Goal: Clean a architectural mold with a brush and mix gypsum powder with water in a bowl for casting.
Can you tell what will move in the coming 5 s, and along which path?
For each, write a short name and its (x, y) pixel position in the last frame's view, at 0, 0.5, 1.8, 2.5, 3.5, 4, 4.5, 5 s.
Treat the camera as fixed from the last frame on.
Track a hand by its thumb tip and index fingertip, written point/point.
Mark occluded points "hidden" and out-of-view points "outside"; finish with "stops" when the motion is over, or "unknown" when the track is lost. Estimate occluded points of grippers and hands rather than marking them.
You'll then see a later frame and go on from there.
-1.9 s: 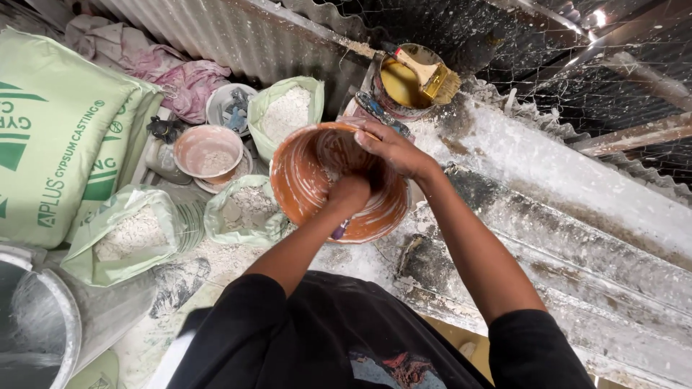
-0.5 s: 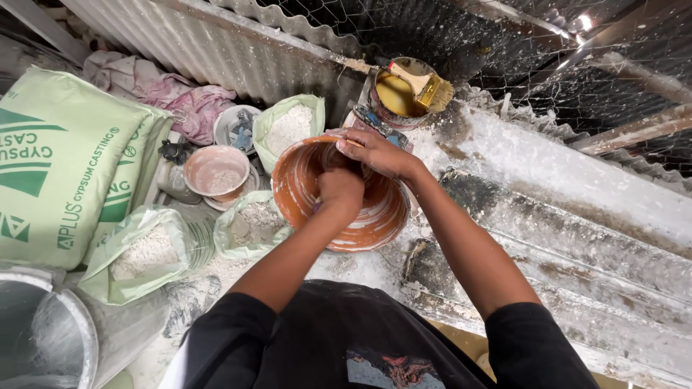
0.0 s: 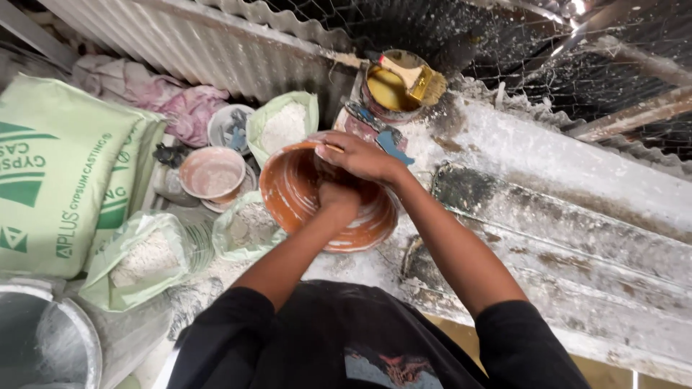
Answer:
purple-handled scraper: hidden hidden hidden hidden hidden (335, 239) (338, 249) (363, 240)
left hand: (353, 201)/(351, 198) (349, 198)/(347, 193) (343, 168)/(342, 160) (337, 177)/(338, 158) (338, 172)/(335, 152) (362, 198)/(351, 205) (348, 217)/(345, 218) (372, 202)/(367, 212)
right hand: (320, 149)/(311, 140) (314, 156)/(305, 146) (310, 150)/(304, 139) (303, 158)/(299, 148) (301, 149)/(302, 139) (314, 140)/(311, 135) (330, 135)/(325, 127) (335, 127)/(329, 126)

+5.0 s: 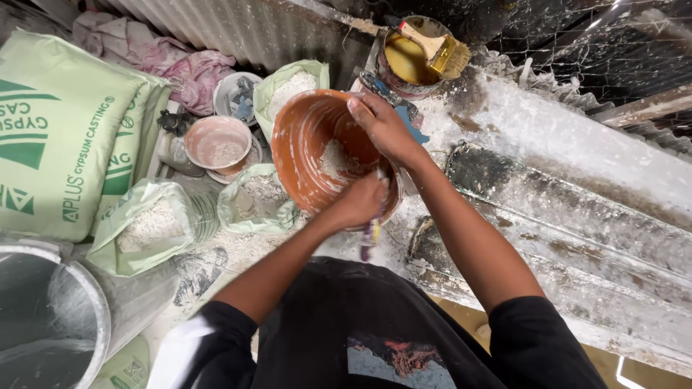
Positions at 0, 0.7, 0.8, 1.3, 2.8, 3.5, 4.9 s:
purple-handled scraper: (373, 221) (350, 224) (319, 228) (338, 230) (276, 180) (298, 163) (263, 156)
left hand: (384, 184)/(378, 193) (373, 200)/(362, 208) (351, 210)/(349, 193) (367, 194)/(356, 209) (294, 167)/(291, 161) (309, 174)/(309, 175) (283, 144)/(281, 140)
right hand: (352, 102)/(345, 100) (366, 89)/(358, 92) (365, 92)/(356, 96) (369, 89)/(360, 90) (348, 97)/(345, 94) (344, 100)/(343, 97) (353, 90)/(348, 92)

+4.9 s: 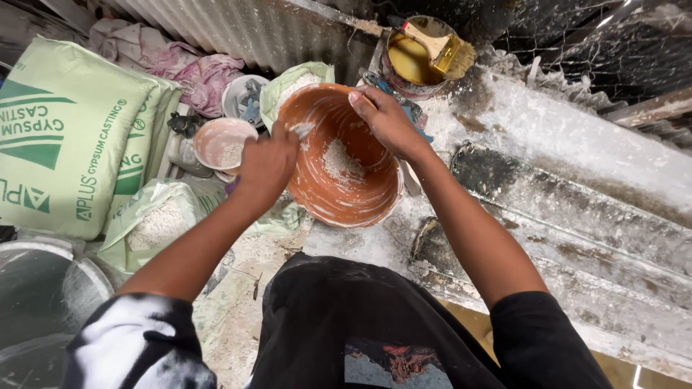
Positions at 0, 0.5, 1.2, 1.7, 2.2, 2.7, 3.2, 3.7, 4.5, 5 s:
orange plastic bucket: (339, 155) (342, 153) (338, 156) (347, 164) (361, 148) (372, 115) (371, 115) (376, 119) stops
purple-handled scraper: (266, 159) (313, 166) (330, 153) (342, 155) (359, 156) (317, 206) (332, 224) (314, 219) (367, 246) (282, 263)
left hand: (286, 148)/(283, 143) (313, 175)/(319, 167) (346, 162)/(343, 162) (370, 165)/(368, 164) (362, 163)/(355, 135) (331, 216)/(312, 194) (345, 241)/(334, 216) (312, 212)/(292, 201) (368, 242)/(364, 229) (288, 274)/(279, 260)
right hand: (353, 94)/(350, 96) (355, 93)/(351, 103) (339, 98)/(336, 99) (353, 113)/(346, 107) (392, 91)/(377, 87) (426, 80)/(412, 76) (425, 85)/(414, 79) (430, 87)/(419, 80) (435, 90)/(421, 84) (437, 94)/(420, 89)

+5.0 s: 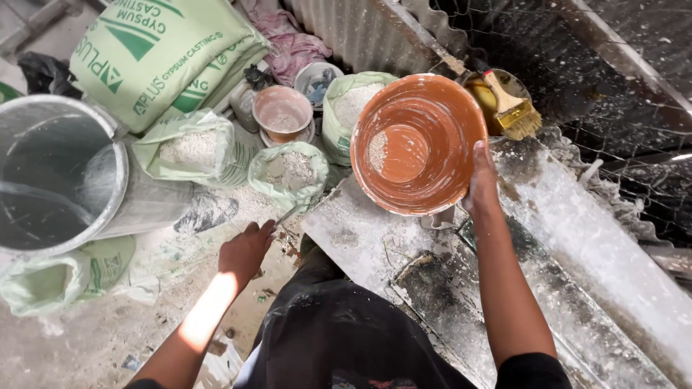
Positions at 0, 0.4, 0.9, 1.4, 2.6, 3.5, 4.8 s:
orange plastic bucket: (418, 145) (417, 152) (477, 160) (474, 162) (274, 148) (472, 225) (538, 261)
purple-handled scraper: (272, 226) (284, 223) (368, 169) hidden (414, 180) stops
left hand: (273, 239)/(270, 223) (283, 235)/(286, 220) (365, 190)/(369, 167) (383, 150)/(393, 136) (295, 164)/(273, 119) (402, 192)/(417, 180) (507, 132)/(497, 102)
right hand: (481, 143)/(469, 134) (467, 164)/(463, 155) (536, 195)/(539, 173) (529, 213)/(518, 201) (350, 154)/(326, 139) (504, 291)/(522, 263) (547, 318)/(565, 303)

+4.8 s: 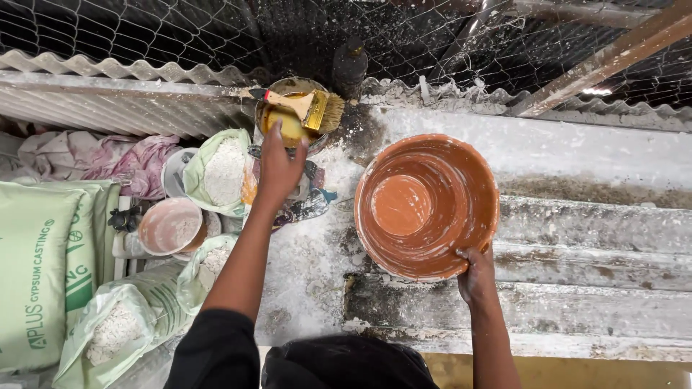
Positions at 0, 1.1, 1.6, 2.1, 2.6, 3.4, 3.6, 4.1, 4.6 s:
orange plastic bucket: (426, 207) (423, 223) (409, 220) (306, 280) (236, 320) (238, 321) (234, 328) (240, 333) (247, 325)
wide wooden-handled paintbrush: (306, 107) (302, 103) (278, 97) (143, 251) (177, 294) (215, 340) (264, 360) (266, 346) (267, 334)
left hand: (304, 139)/(277, 119) (306, 99)/(299, 94) (286, 103)/(281, 88) (127, 262)/(139, 226) (254, 297)/(256, 285) (212, 336)/(208, 319) (271, 356)/(264, 344) (291, 294)/(286, 279) (290, 335)/(284, 324)
right hand: (463, 252)/(470, 224) (458, 258)/(459, 244) (445, 265)/(433, 256) (354, 320)/(350, 301) (292, 364)/(293, 319) (286, 369)/(294, 327) (283, 387)/(295, 328) (297, 372)/(294, 316) (297, 366)/(309, 320)

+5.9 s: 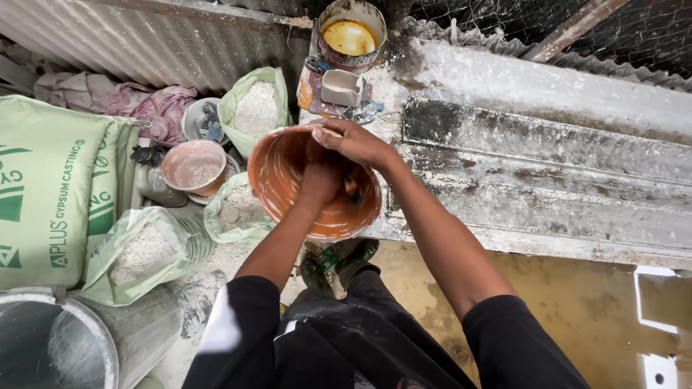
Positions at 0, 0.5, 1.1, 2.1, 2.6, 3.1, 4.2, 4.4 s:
orange plastic bucket: (314, 183) (312, 187) (307, 175) (319, 184) (338, 175) (346, 171) (366, 172) (412, 204)
wide wooden-handled paintbrush: (348, 182) (341, 190) (330, 204) (333, 198) (295, 160) (349, 185) (308, 47) (341, 25)
left hand: (336, 174)/(334, 173) (344, 183)/(339, 168) (329, 187)/(349, 179) (323, 212)/(311, 211) (306, 144)/(293, 136) (350, 185)/(360, 176) (309, 47)/(314, 38) (342, 27)/(337, 23)
right hand: (314, 133)/(309, 129) (301, 141)/(299, 131) (312, 116)/(311, 116) (339, 126)/(322, 124) (373, 130)/(358, 122) (356, 124)/(336, 121) (417, 177)/(417, 166) (447, 231)/(449, 222)

